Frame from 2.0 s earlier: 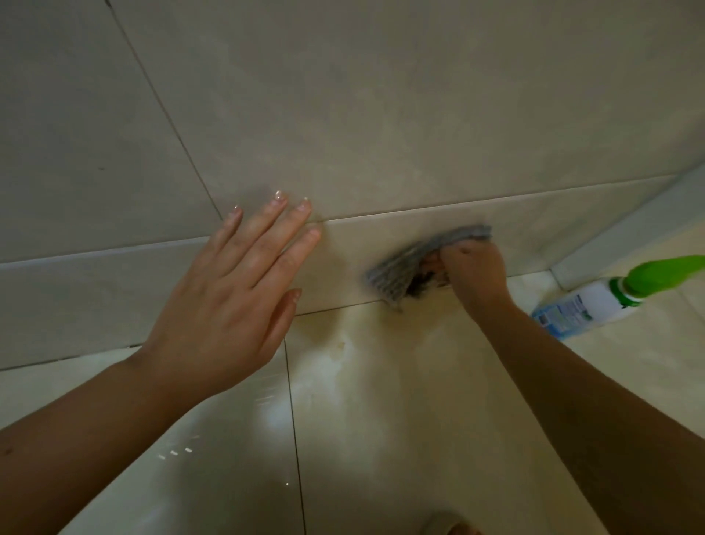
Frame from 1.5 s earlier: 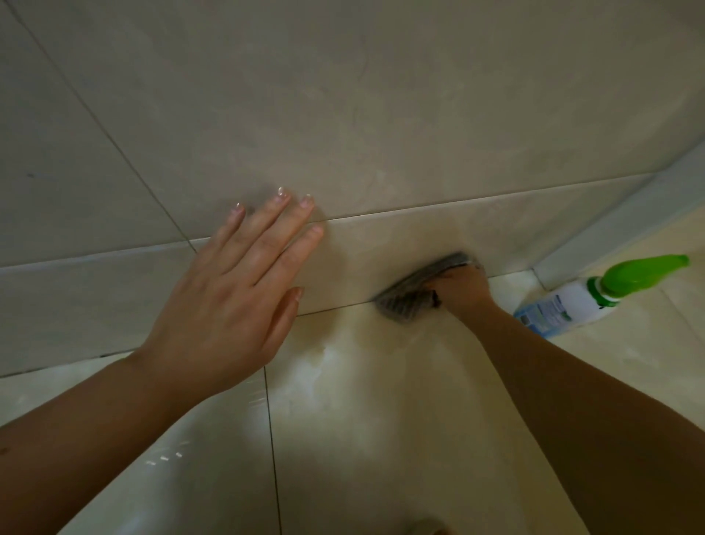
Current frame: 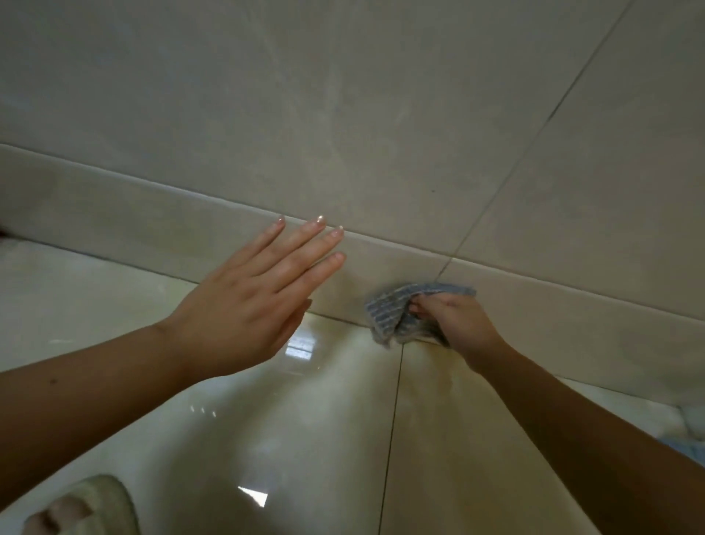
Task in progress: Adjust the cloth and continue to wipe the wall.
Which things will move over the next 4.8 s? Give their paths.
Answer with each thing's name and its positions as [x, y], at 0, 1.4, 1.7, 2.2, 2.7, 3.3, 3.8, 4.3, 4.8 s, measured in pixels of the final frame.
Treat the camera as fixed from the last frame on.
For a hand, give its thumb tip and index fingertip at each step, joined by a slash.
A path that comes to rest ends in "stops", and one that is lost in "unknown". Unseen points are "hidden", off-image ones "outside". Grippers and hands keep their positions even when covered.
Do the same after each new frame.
gray striped cleaning cloth: [405, 309] [365, 305] [274, 256] [288, 259] [277, 274] [208, 271] [176, 250] [127, 215] [117, 216]
left hand: [303, 290]/[332, 244] [220, 244]/[225, 195] [204, 229]/[196, 180] [172, 219]/[163, 169] [115, 222]/[100, 170] [76, 212]/[55, 161] [44, 200]/[17, 149] [5, 193]/outside outside
right hand: [419, 301]/[409, 306] [379, 293]/[370, 307] [283, 252]/[273, 259] [295, 243]/[284, 255] [284, 257]/[278, 270] [222, 255]/[209, 265] [183, 245]/[184, 258] [132, 205]/[128, 217] [124, 197]/[116, 211]

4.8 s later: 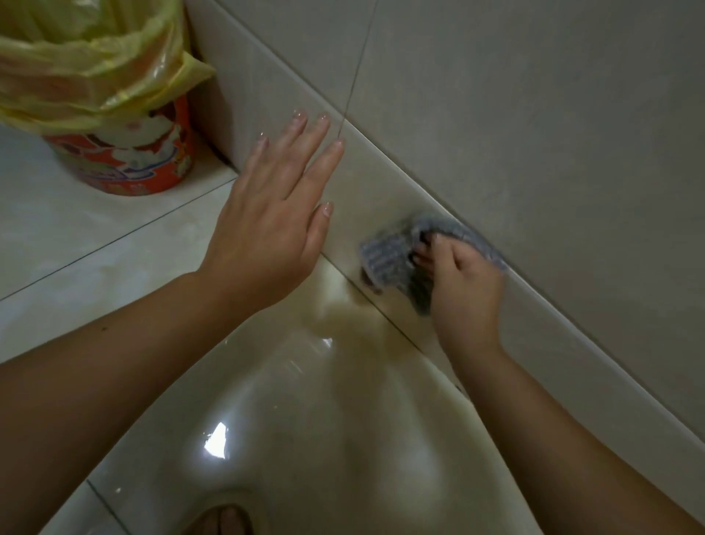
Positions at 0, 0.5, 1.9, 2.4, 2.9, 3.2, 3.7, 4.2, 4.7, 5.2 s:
gray striped cleaning cloth: [413, 256] [368, 282] [319, 190] [273, 146] [304, 173] [262, 106] [265, 165] [325, 258] [403, 338] [490, 423]
left hand: [321, 196]/[328, 132] [305, 181]/[308, 121] [235, 144]/[224, 85] [217, 140]/[202, 82] [223, 143]/[212, 88] [223, 145]/[211, 91] [223, 151]/[212, 101] [284, 169]/[280, 112] [377, 218]/[388, 161] [471, 308]/[495, 257]
right hand: [437, 244]/[414, 250] [388, 273]/[376, 285] [333, 169]/[314, 178] [274, 140]/[264, 143] [321, 163]/[301, 144] [270, 121]/[268, 97] [265, 181]/[263, 161] [338, 266]/[329, 251] [429, 350]/[413, 334] [517, 432]/[499, 423]

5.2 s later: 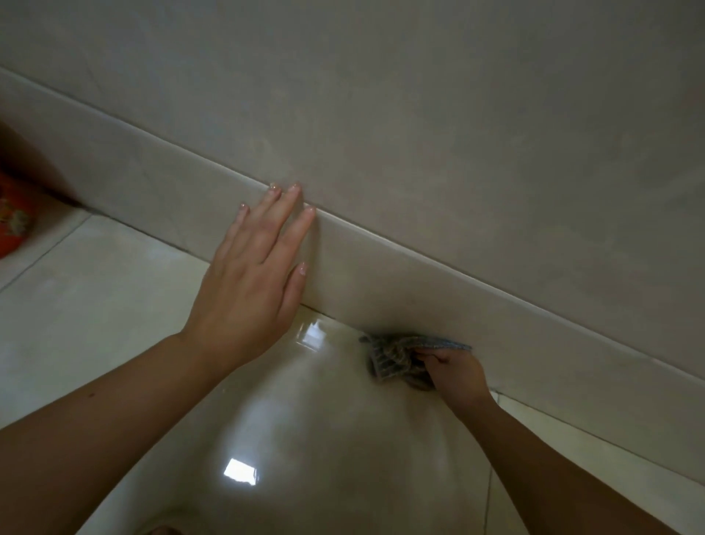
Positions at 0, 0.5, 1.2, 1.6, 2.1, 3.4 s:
gray striped cleaning cloth: [405, 357] [426, 309] [472, 387] [531, 411] outside outside
left hand: [296, 260]/[302, 205] [327, 291]/[336, 232] [389, 361]/[408, 310] [440, 429]/[466, 374] outside/[671, 467] outside
right hand: [428, 356]/[414, 354] [439, 300]/[421, 305] [499, 373]/[490, 372] [567, 397]/[570, 411] outside outside

